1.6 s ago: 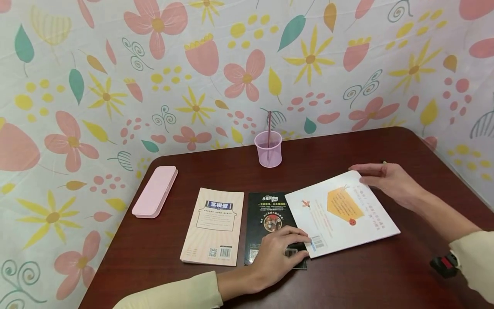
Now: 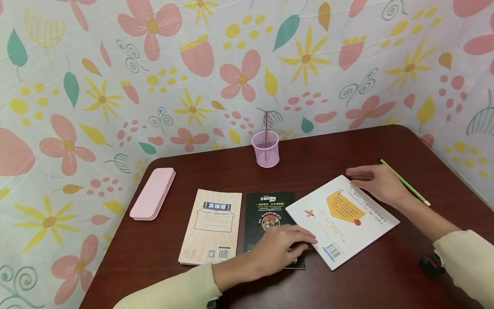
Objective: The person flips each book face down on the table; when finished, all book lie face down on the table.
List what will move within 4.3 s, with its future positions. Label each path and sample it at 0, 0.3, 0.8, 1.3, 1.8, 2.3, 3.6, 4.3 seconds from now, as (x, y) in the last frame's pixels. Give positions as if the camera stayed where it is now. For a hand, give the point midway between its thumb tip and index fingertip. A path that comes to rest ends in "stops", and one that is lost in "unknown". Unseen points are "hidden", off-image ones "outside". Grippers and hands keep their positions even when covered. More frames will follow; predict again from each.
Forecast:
left hand: (320, 243) (307, 213) (299, 206) (302, 208) (303, 215) (306, 230) (325, 257) (305, 242)
right hand: (357, 177) (366, 187) (385, 209) (390, 216) (390, 212) (384, 202) (368, 188) (358, 195)

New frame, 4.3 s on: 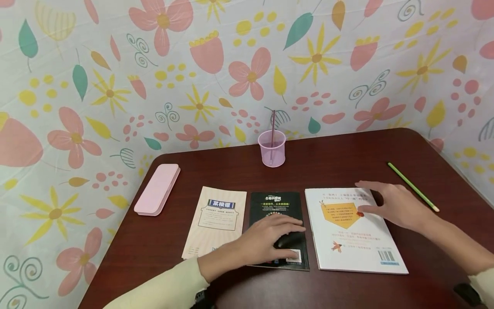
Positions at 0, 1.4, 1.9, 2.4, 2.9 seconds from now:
left hand: (310, 243) (240, 220) (230, 219) (234, 220) (239, 220)
right hand: (365, 198) (366, 230) (370, 226) (368, 226) (364, 225)

